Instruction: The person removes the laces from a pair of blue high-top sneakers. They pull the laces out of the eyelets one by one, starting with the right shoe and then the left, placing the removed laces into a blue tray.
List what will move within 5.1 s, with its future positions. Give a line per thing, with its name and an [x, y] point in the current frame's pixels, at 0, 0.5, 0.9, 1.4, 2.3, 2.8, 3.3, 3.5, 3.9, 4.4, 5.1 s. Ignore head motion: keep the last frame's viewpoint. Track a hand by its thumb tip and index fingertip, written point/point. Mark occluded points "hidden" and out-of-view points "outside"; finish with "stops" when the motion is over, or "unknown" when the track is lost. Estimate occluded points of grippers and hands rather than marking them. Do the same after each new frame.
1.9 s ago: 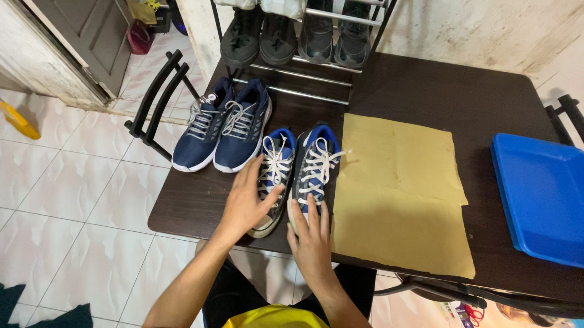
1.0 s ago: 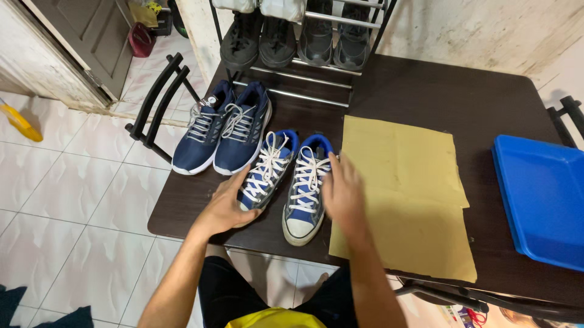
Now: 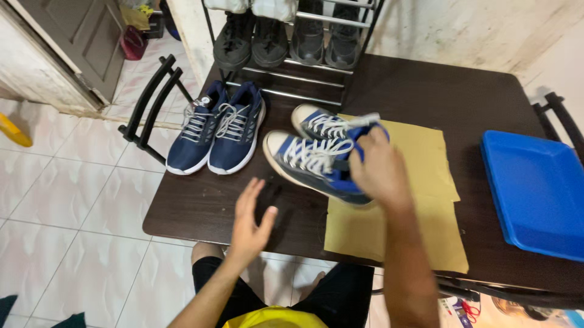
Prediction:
blue high-top sneaker with white toe cap: [336, 126] [324, 182] [326, 192] [347, 169] [362, 188] [382, 183] [376, 182] [376, 179] [315, 161] [306, 174] [306, 174]
blue high-top sneaker with white toe cap: [319, 168] [286, 184] [292, 188] [307, 190] [403, 180] [412, 188] [417, 190] [420, 189] [418, 185] [416, 182] [408, 200]
white shoelace: [313, 155] [290, 172] [298, 171] [345, 172] [409, 175] [418, 180] [422, 180] [425, 179] [421, 178] [415, 174] [407, 192]
left hand: [273, 209]/[260, 181] [279, 199]/[268, 173] [300, 209]/[320, 213] [320, 173]/[329, 160] [396, 138]/[376, 138] [402, 144]/[392, 139] [398, 195]/[368, 146] [390, 191]/[368, 143] [330, 168]/[305, 124] [386, 185]/[390, 159] [403, 201]/[391, 170]
right hand: [353, 150]/[358, 145] [307, 199]/[305, 199] [346, 217]/[343, 194] [371, 201]/[379, 174] [401, 195]/[420, 171] [409, 201]/[425, 187] [398, 201]/[438, 174] [395, 203]/[442, 175] [396, 201]/[441, 172] [395, 197]/[438, 165] [417, 183]/[429, 184]

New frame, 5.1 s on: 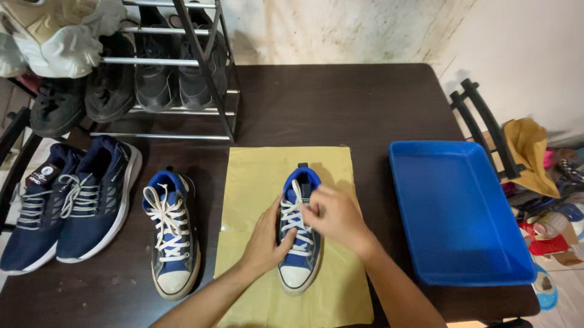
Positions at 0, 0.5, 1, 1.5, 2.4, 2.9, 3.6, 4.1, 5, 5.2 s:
blue high-top sneaker with white toe cap: [299, 230] [298, 217] [295, 213] [295, 215] [288, 223] [287, 223] [285, 224] [285, 224] [258, 247] [256, 248]
white shoelace: [296, 221] [293, 210] [292, 204] [292, 203] [279, 232] [281, 217] [281, 210] [277, 217] [257, 238] [255, 234]
left hand: [294, 231]/[278, 196] [292, 233]/[273, 193] [290, 230]/[271, 192] [282, 223]/[274, 192] [280, 225]/[263, 188] [275, 215]/[257, 183] [258, 187]/[258, 184] [190, 199]/[130, 201] [244, 238]/[246, 234] [244, 241]/[247, 235]
right hand: [302, 211]/[316, 210] [305, 204]/[308, 200] [336, 171]/[324, 178] [300, 202]/[305, 203] [290, 212]/[292, 217] [297, 191]/[294, 185] [293, 193]/[292, 195] [315, 186]/[314, 193] [352, 168]/[352, 163] [328, 187]/[337, 166]

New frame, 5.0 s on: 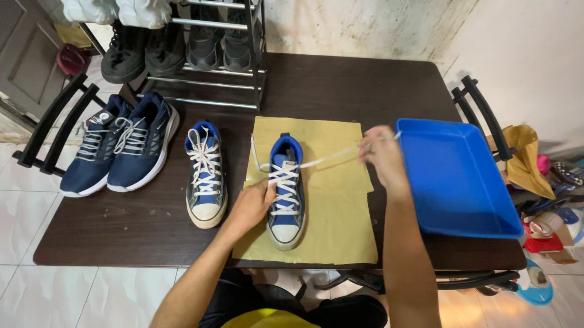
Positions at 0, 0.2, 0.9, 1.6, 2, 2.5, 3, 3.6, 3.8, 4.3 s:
left hand: [274, 183]/[274, 184] [274, 185]/[274, 185] [280, 177]/[275, 168] [280, 161]/[279, 152] [232, 154]/[230, 154] [303, 169]/[297, 161] [276, 136]/[276, 130] [275, 168]/[260, 172] [275, 164]/[270, 170] [267, 164]/[271, 172]
right hand: [370, 134]/[369, 132] [346, 154]/[355, 137] [302, 173]/[299, 165] [306, 169]/[301, 159] [306, 168]/[304, 160] [309, 165]/[305, 161] [312, 166]/[309, 163] [319, 170]/[307, 160] [295, 172]/[290, 163] [305, 159]/[303, 160]

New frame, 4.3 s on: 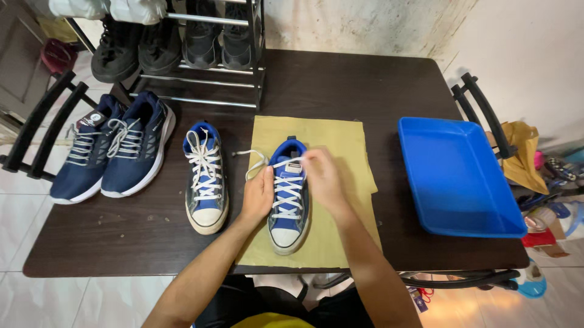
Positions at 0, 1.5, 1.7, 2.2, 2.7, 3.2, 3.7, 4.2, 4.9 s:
white shoelace: [287, 187] [290, 194] [290, 194] [289, 202] [285, 193] [289, 197] [274, 195] [286, 198] [289, 195]
left hand: [269, 169]/[273, 176] [275, 170]/[271, 178] [281, 175]/[278, 168] [296, 182]/[293, 177] [260, 187]/[259, 171] [283, 181]/[283, 174] [222, 185]/[221, 173] [276, 176]/[273, 185] [273, 174]/[276, 183]
right hand: [308, 164]/[307, 164] [334, 173]/[330, 161] [314, 176]/[307, 166] [308, 179]/[309, 174] [312, 174]/[309, 172] [316, 176]/[312, 172] [312, 174]/[309, 171] [290, 186]/[286, 173] [331, 175]/[333, 163]

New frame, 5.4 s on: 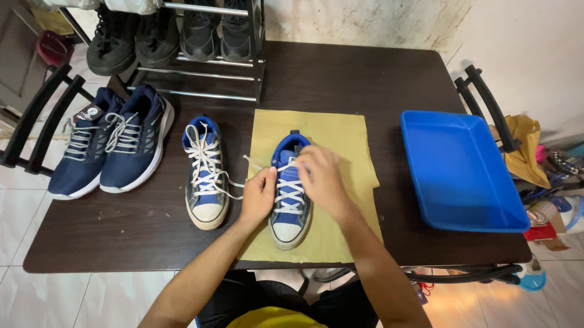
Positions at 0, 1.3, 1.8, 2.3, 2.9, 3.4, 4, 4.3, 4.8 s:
blue high-top sneaker with white toe cap: [291, 191] [293, 186] [297, 182] stops
left hand: [274, 169]/[275, 181] [303, 182]/[300, 174] [239, 181]/[226, 163] [309, 179]/[309, 169] [196, 163]/[190, 158] [291, 164]/[276, 172] [281, 157]/[281, 173] stops
right hand: [299, 166]/[299, 162] [310, 163]/[309, 171] [315, 160]/[314, 168] [316, 160]/[314, 169] [317, 160]/[315, 170] [316, 161]/[315, 169] [290, 181]/[295, 172] [303, 169]/[304, 167] [319, 167]/[321, 156]

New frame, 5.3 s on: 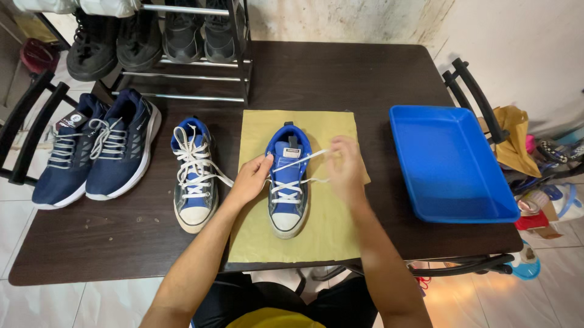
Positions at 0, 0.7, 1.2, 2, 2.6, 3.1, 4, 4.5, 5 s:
white shoelace: [288, 183] [284, 189] [297, 181] [293, 194] [284, 190] [293, 191] [290, 192] [270, 190] [282, 193]
left hand: [271, 157]/[274, 167] [270, 157]/[276, 165] [271, 157]/[270, 169] [299, 188]/[297, 181] [246, 197]/[243, 191] [290, 186]/[285, 183] [292, 183]/[287, 177] [225, 174]/[212, 171] [271, 156]/[276, 162]
right hand: [330, 155]/[334, 152] [288, 177]/[287, 168] [364, 140]/[365, 140] [305, 162]/[301, 173] [306, 161]/[303, 171] [309, 161]/[301, 172] [310, 161]/[303, 170] [307, 160]/[301, 170] [302, 163]/[315, 154]

